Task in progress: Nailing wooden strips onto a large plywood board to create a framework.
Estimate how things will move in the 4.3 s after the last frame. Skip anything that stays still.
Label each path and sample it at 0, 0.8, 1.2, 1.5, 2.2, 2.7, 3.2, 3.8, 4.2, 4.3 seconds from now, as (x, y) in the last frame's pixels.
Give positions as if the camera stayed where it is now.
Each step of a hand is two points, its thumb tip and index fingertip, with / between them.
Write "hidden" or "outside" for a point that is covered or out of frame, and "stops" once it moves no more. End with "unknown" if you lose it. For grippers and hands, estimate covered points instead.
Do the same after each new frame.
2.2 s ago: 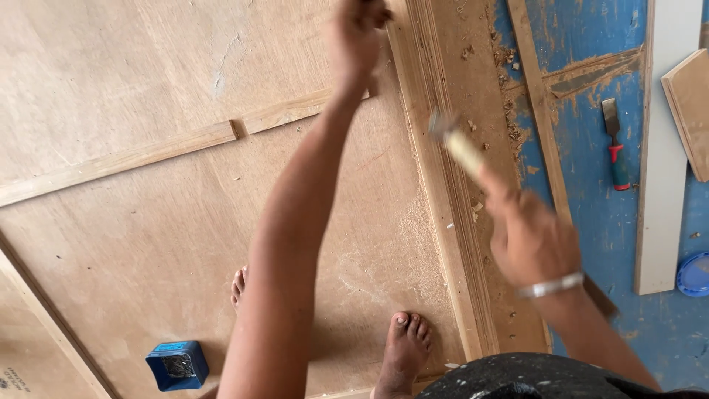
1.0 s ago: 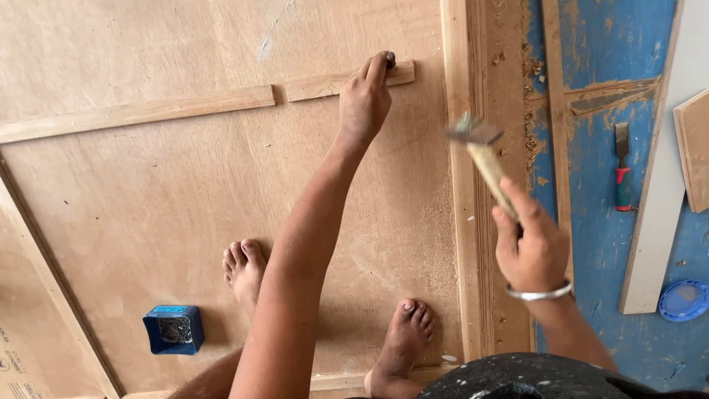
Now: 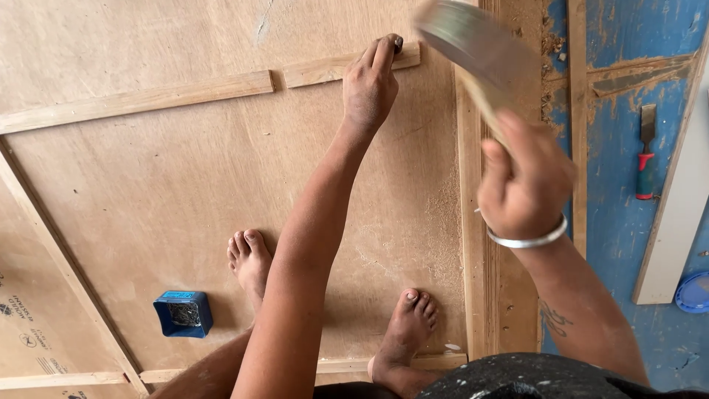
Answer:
hammer with pale wooden handle and square head: (493, 116) (449, 175) (410, 215) (408, 203) (323, 125) (330, 129) (320, 129) (377, 167) (443, 241) (448, 248)
small dark metal nail punch: (398, 44) (303, 48) (276, 66) (282, 64) hidden hidden hidden (274, 56) (195, 65) (166, 190)
left hand: (384, 51)/(392, 40) (316, 48)/(320, 49) (280, 68)/(282, 69) (279, 76)/(285, 68) (286, 82)/(288, 75) (286, 79)/(285, 67) (284, 81)/(282, 64) (277, 62)/(282, 63) (189, 77)/(188, 88) (170, 198)/(166, 202)
right hand: (483, 138)/(492, 107) (449, 191)/(453, 166) (414, 229)/(410, 201) (412, 221)/(408, 193) (337, 145)/(320, 117) (342, 149)/(331, 130) (339, 152)/(324, 130) (389, 185)/(372, 152) (444, 251)/(419, 222) (441, 255)/(419, 231)

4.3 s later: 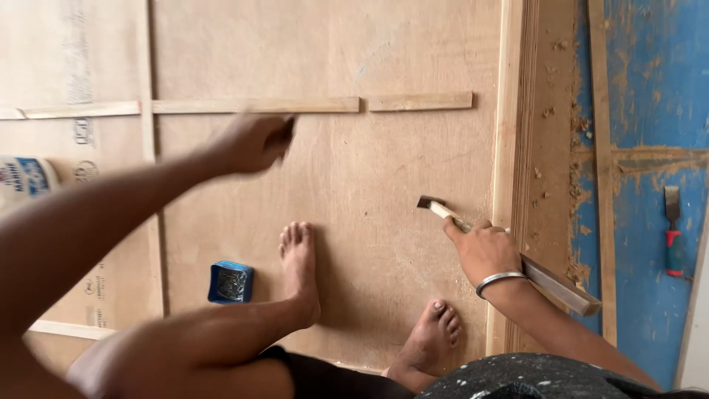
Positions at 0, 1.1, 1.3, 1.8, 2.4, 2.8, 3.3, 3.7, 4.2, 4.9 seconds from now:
hammer with pale wooden handle and square head: (476, 233) (397, 161) (344, 116) (332, 123) (349, 137) (324, 132) (329, 133) (334, 143) (350, 141) (345, 168)
small dark metal nail punch: (287, 135) (327, 94) (326, 93) (329, 96) (330, 99) (331, 99) (325, 100) (327, 101) (297, 91) (273, 102)
left hand: (288, 140)/(282, 145) (322, 98)/(325, 93) (320, 100)/(324, 93) (322, 100)/(325, 94) (323, 104)/(326, 98) (328, 103)/(330, 99) (320, 106)/(322, 99) (319, 106)/(324, 100) (303, 94)/(306, 92) (270, 109)/(272, 102)
right hand: (470, 236)/(453, 219) (400, 184)/(399, 156) (347, 153)/(339, 115) (337, 149)/(333, 124) (344, 150)/(340, 136) (320, 153)/(323, 134) (331, 156)/(331, 134) (325, 149)/(328, 132) (355, 161)/(354, 136) (349, 189)/(349, 164)

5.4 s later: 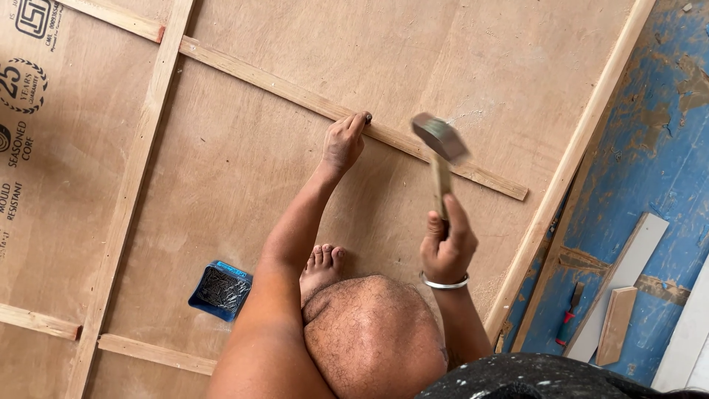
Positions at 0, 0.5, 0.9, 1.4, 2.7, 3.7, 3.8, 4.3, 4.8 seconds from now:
hammer with pale wooden handle and square head: (443, 188) (415, 163) (406, 164) (396, 171) (334, 113) (323, 113) (325, 105) (336, 110) (350, 151)
small dark metal nail punch: (368, 117) (367, 120) (367, 118) (352, 114) (288, 90) (289, 92) stops
left hand: (359, 122)/(366, 116) (359, 122)/(366, 117) (358, 123)/(365, 116) (349, 117)/(354, 115) (284, 93)/(285, 87) (286, 95)/(285, 88) (287, 96)/(286, 89) (287, 94)/(287, 88) (292, 96)/(292, 91)
right hand: (430, 212)/(449, 194) (408, 188)/(419, 166) (404, 191)/(413, 168) (397, 194)/(403, 169) (339, 149)/(340, 116) (336, 142)/(322, 113) (333, 139)/(324, 109) (333, 139)/(330, 113) (358, 173)/(353, 143)

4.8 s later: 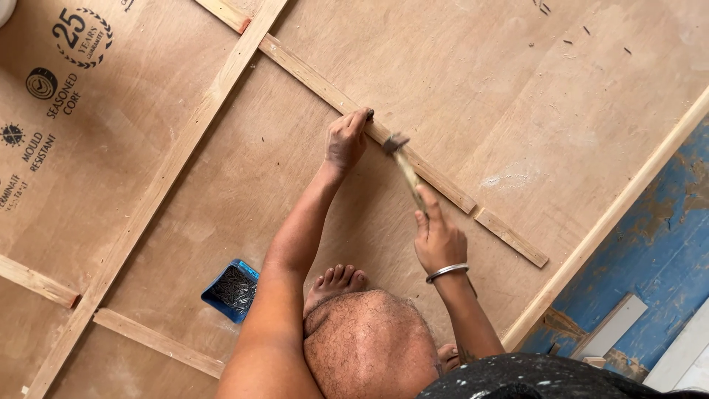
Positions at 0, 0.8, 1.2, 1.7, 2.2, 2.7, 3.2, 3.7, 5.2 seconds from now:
hammer with pale wooden handle and square head: (417, 188) (407, 219) (408, 219) (406, 216) (401, 177) (358, 130) (355, 130) (360, 129) (325, 74)
small dark metal nail punch: (369, 114) (322, 100) (336, 100) (313, 77) (318, 87) (322, 90) (321, 90) (320, 89) (271, 52)
left hand: (366, 116)/(368, 111) (324, 99)/(325, 96) (333, 98)/(338, 98) (311, 78)/(317, 83) (315, 87)/(316, 81) (317, 90)/(315, 80) (316, 91)/(316, 81) (316, 90)/(315, 81) (271, 53)/(262, 41)
right hand: (418, 211)/(423, 182) (409, 242)/(415, 213) (410, 242)/(414, 215) (411, 242)/(414, 214) (405, 209)/(408, 177) (365, 157)/(368, 131) (370, 157)/(370, 129) (366, 160)/(365, 131) (327, 108)/(329, 80)

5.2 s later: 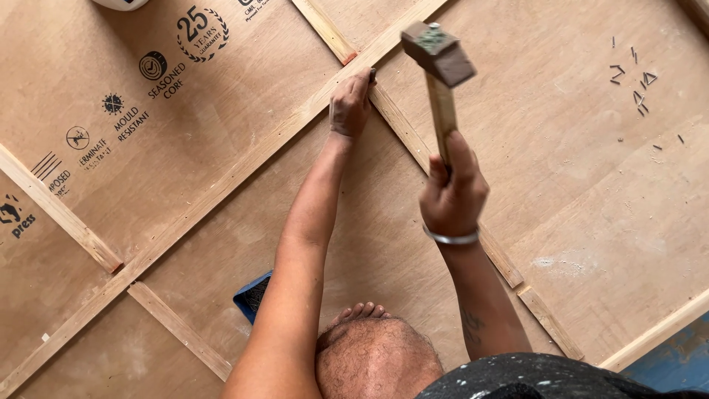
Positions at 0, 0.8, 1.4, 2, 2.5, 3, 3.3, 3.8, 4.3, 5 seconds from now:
hammer with pale wooden handle and square head: (445, 122) (422, 104) (407, 74) (407, 68) (417, 63) (516, 296) (566, 380) outside outside outside
small dark metal nail punch: (372, 76) (364, 63) (367, 62) (366, 64) (367, 69) (354, 55) (368, 46) (520, 237) (537, 153) (539, 145)
left hand: (372, 78)/(367, 65) (364, 70)/(362, 61) (368, 71)/(365, 59) (368, 72)/(366, 58) (370, 75)/(368, 60) (359, 66)/(360, 57) (378, 61)/(381, 57) (515, 238)/(519, 232) (528, 160)/(529, 153) (527, 149)/(533, 138)
right hand: (432, 152)/(453, 131) (422, 140)/(431, 109) (410, 99)/(406, 58) (418, 105)/(410, 61) (415, 95)/(420, 62) (523, 315)/(503, 283) outside/(571, 394) outside outside outside/(708, 341)

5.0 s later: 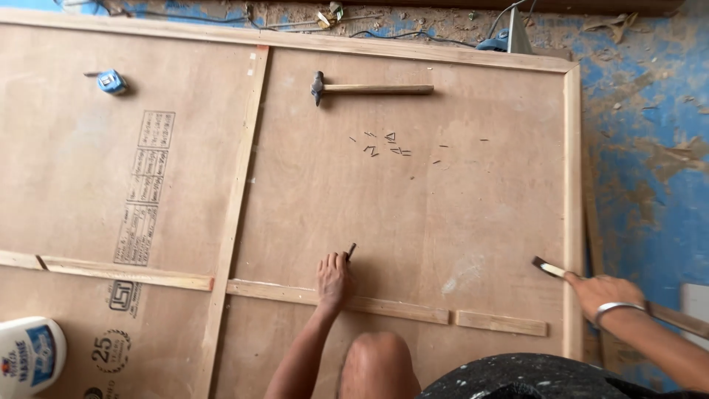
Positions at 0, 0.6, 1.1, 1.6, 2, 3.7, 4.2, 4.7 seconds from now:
hammer with pale wooden handle and square head: (604, 294) (618, 289) (645, 263) (650, 296) (662, 348) hidden hidden hidden
small dark metal nail punch: (350, 253) (318, 247) (354, 289) (575, 233) (576, 234) hidden hidden hidden
left hand: (346, 261)/(343, 253) (322, 256)/(323, 252) (356, 300)/(359, 301) (576, 253)/(571, 250) (574, 242)/(567, 237) (442, 232)/(434, 229) stops
right hand: (589, 290)/(568, 272) (590, 279)/(576, 268) (631, 271)/(602, 254) (642, 295)/(627, 283) (673, 363)/(657, 344) unknown

